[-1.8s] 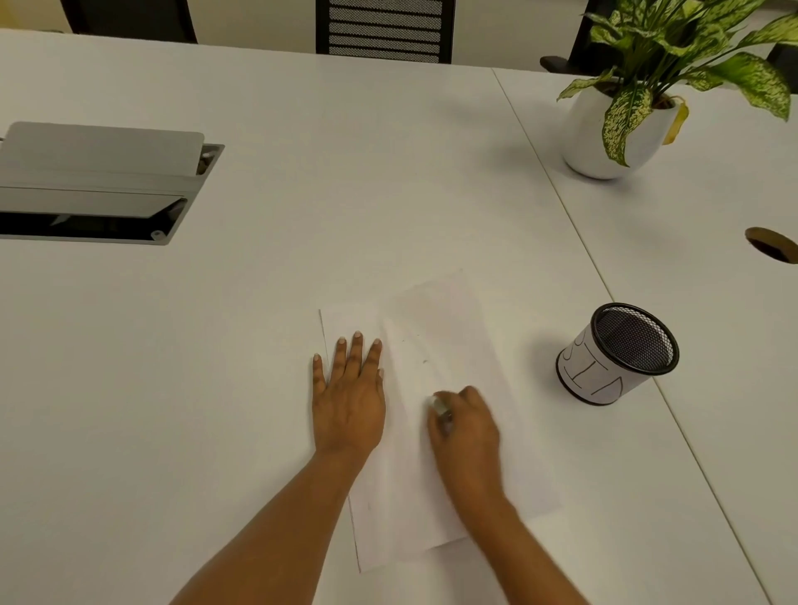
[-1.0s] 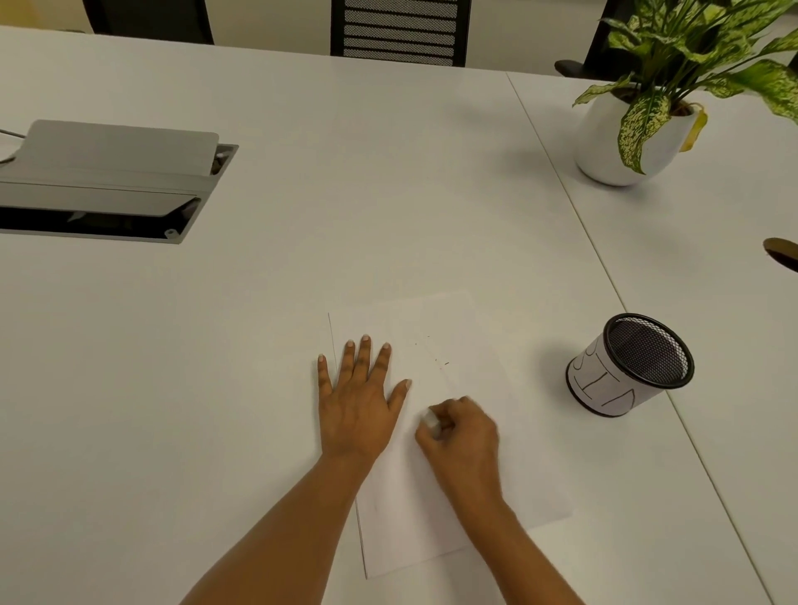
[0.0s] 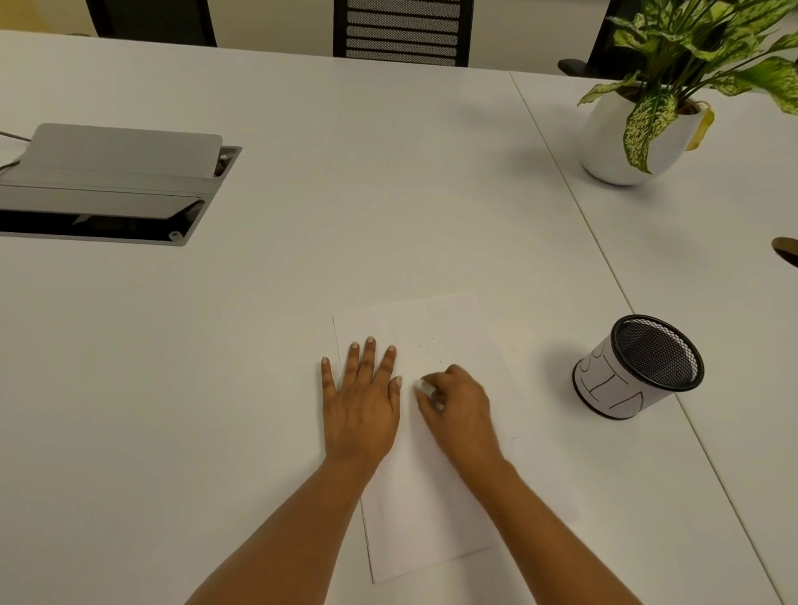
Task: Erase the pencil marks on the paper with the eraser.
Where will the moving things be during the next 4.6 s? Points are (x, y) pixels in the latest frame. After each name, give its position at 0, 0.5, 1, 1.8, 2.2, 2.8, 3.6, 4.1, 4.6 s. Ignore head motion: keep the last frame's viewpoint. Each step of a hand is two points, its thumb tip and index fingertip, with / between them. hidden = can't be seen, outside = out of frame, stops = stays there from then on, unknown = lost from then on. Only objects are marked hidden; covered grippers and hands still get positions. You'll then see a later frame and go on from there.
small white eraser: (426, 389) (454, 386) (478, 379) (422, 434) (494, 414) (474, 406) (459, 428) (439, 437) (467, 395)
white sheet of paper: (439, 425) (439, 425) (453, 403) (457, 402) (457, 402) (457, 402) (457, 402) (457, 402) (462, 375)
left hand: (398, 370)/(387, 333) (397, 370)/(387, 335) (425, 467)/(395, 352) (424, 469)/(390, 354) (422, 468)/(389, 355) (420, 464)/(388, 353) (426, 473)/(391, 351) (427, 471)/(391, 350) (409, 490)/(392, 361)
right hand: (422, 379)/(422, 382) (448, 382)/(448, 381) (473, 376)/(476, 381) (419, 428)/(422, 431) (493, 411)/(492, 418) (468, 400)/(468, 405) (450, 429)/(455, 433) (437, 431)/(441, 433) (461, 391)/(465, 398)

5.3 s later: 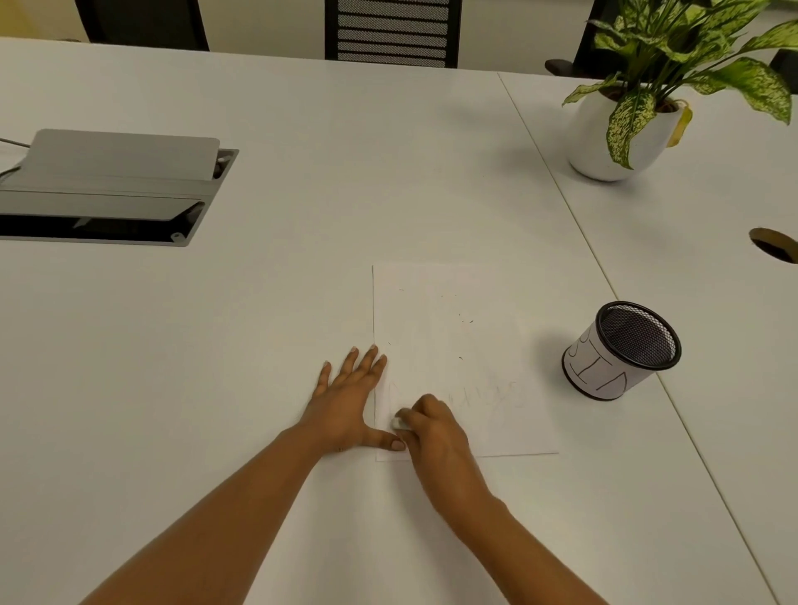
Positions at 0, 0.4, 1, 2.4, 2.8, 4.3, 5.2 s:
small white eraser: (399, 423) (394, 401) (389, 417) (414, 413) (422, 409) (430, 385) (494, 383)
left hand: (411, 444)/(384, 348) (405, 441)/(383, 349) (402, 441)/(383, 349) (404, 442)/(381, 348) (403, 440)/(380, 347) (438, 437)/(407, 342) (440, 440)/(406, 342)
right hand: (411, 415)/(401, 406) (394, 403)/(392, 404) (392, 414)/(388, 416) (415, 408)/(417, 408) (419, 405)/(421, 415) (430, 388)/(425, 391) (487, 377)/(489, 386)

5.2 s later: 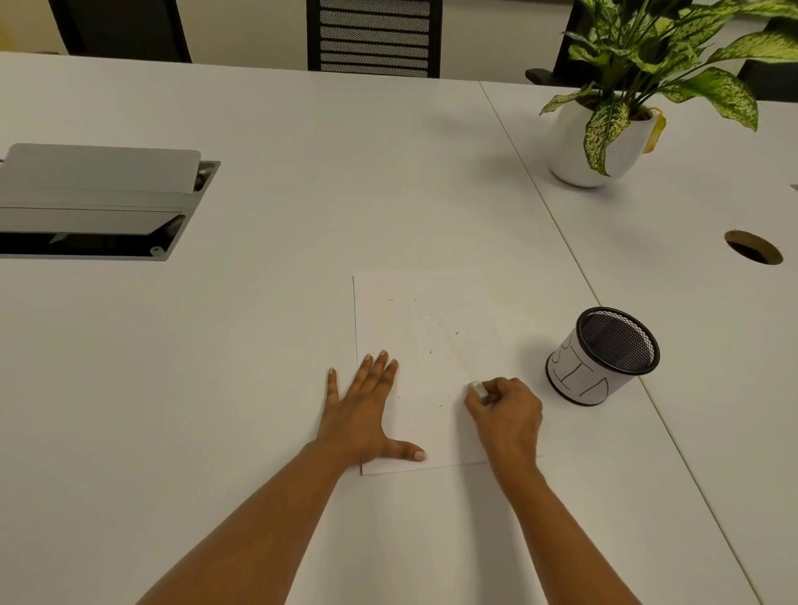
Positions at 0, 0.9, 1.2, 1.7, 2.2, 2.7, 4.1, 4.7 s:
small white eraser: (479, 392) (418, 406) (410, 397) (445, 402) (474, 398) (496, 393) (436, 415) (482, 396)
left hand: (426, 451)/(391, 353) (425, 445)/(391, 351) (417, 433)/(392, 351) (425, 446)/(390, 351) (433, 452)/(392, 350) (433, 455)/(395, 350) (437, 452)/(392, 348) (461, 460)/(420, 353)
right hand: (472, 386)/(475, 395) (410, 402)/(417, 410) (404, 393)/(407, 400) (441, 397)/(445, 409) (459, 399)/(462, 409) (489, 386)/(494, 399) (430, 412)/(437, 425) (476, 390)/(479, 400)

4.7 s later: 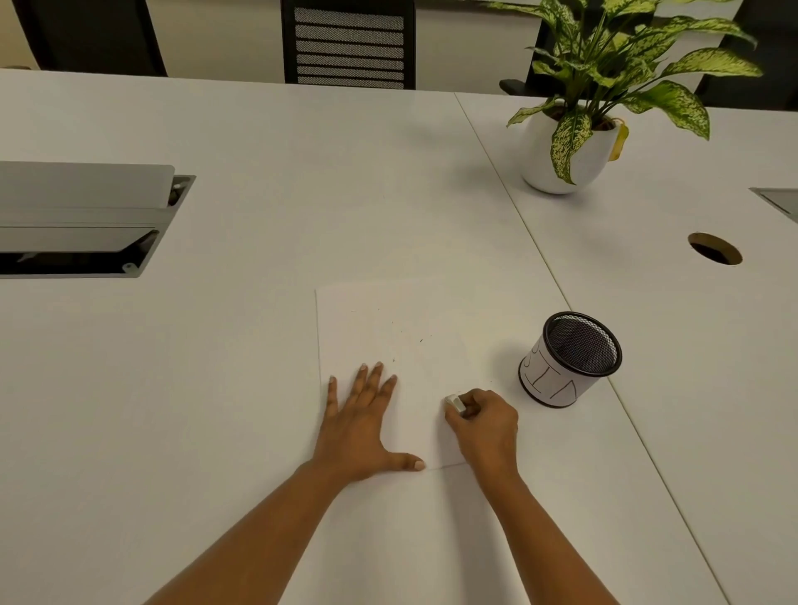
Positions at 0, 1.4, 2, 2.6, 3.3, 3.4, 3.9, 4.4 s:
small white eraser: (456, 403) (433, 394) (438, 432) (442, 411) (438, 418) (444, 391) (462, 425) (453, 416)
left hand: (433, 468)/(395, 363) (442, 456)/(409, 365) stops
right hand: (451, 398)/(454, 407) (438, 388)/(444, 399) (447, 428)/(447, 437) (449, 406)/(446, 402) (444, 411)/(444, 421) (449, 391)/(452, 406) (462, 418)/(459, 415) (464, 413)/(459, 409)

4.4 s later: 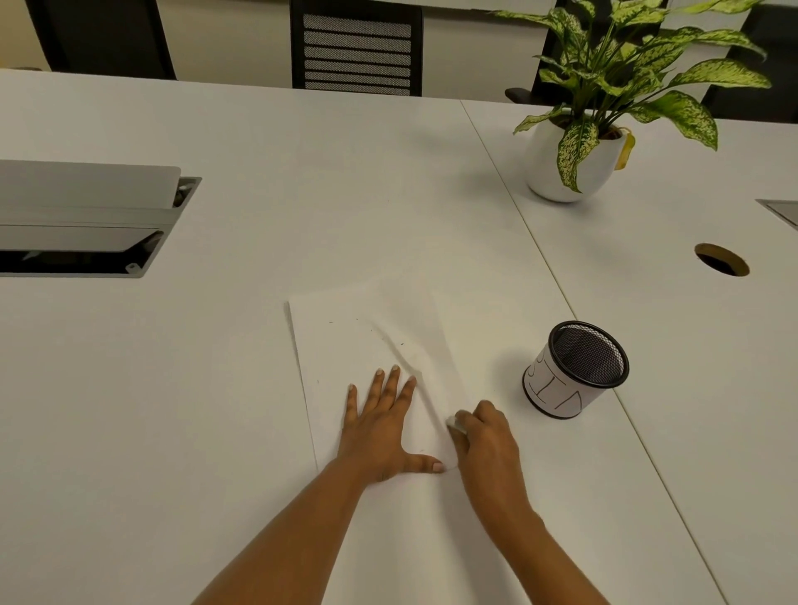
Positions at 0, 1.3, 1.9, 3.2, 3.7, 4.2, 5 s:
small white eraser: (455, 424) (458, 377) (468, 390) (386, 427) (382, 452) (360, 437) (403, 340)
left hand: (444, 462)/(409, 368) (442, 459)/(409, 368) (441, 458)/(409, 368) (323, 453)/(322, 402) (321, 455)/(320, 403) (325, 446)/(322, 404) (326, 431)/(322, 408)
right hand: (467, 422)/(461, 418) (456, 370)/(457, 376) (465, 385)/(468, 392) (381, 426)/(383, 423) (382, 441)/(382, 439) (350, 439)/(350, 434) (402, 336)/(408, 339)

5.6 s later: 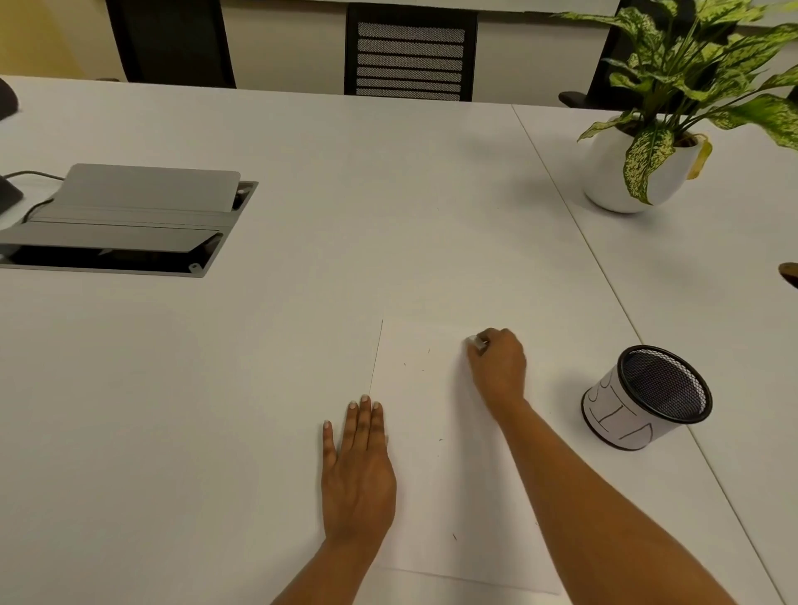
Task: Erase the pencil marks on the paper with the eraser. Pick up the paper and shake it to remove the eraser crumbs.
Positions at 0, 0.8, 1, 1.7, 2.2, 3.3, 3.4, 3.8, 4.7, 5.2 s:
small white eraser: (478, 343) (443, 470) (498, 424) (500, 439) (477, 440) (584, 445) (595, 450) (593, 451) stops
white sheet of paper: (451, 440) (451, 440) (451, 440) (451, 440) (451, 440) (451, 440) (451, 440) (451, 440) (449, 435) (439, 424)
left hand: (373, 453)/(368, 417) (370, 451)/(365, 418) (369, 463)/(367, 418) (378, 439)/(375, 417) (406, 422)/(409, 412) (395, 406)/(392, 415) (378, 407)/(369, 403) (370, 414)/(352, 402) (378, 396)/(368, 383) (363, 403)/(349, 389)
right hand: (479, 338)/(480, 344) (435, 467)/(443, 481) (494, 418)/(495, 427) (490, 433)/(483, 442) (473, 447)/(476, 427) (573, 437)/(580, 439) (583, 443)/(591, 443) (540, 450)/(544, 435) (500, 452)/(532, 433) (517, 416)/(521, 409)

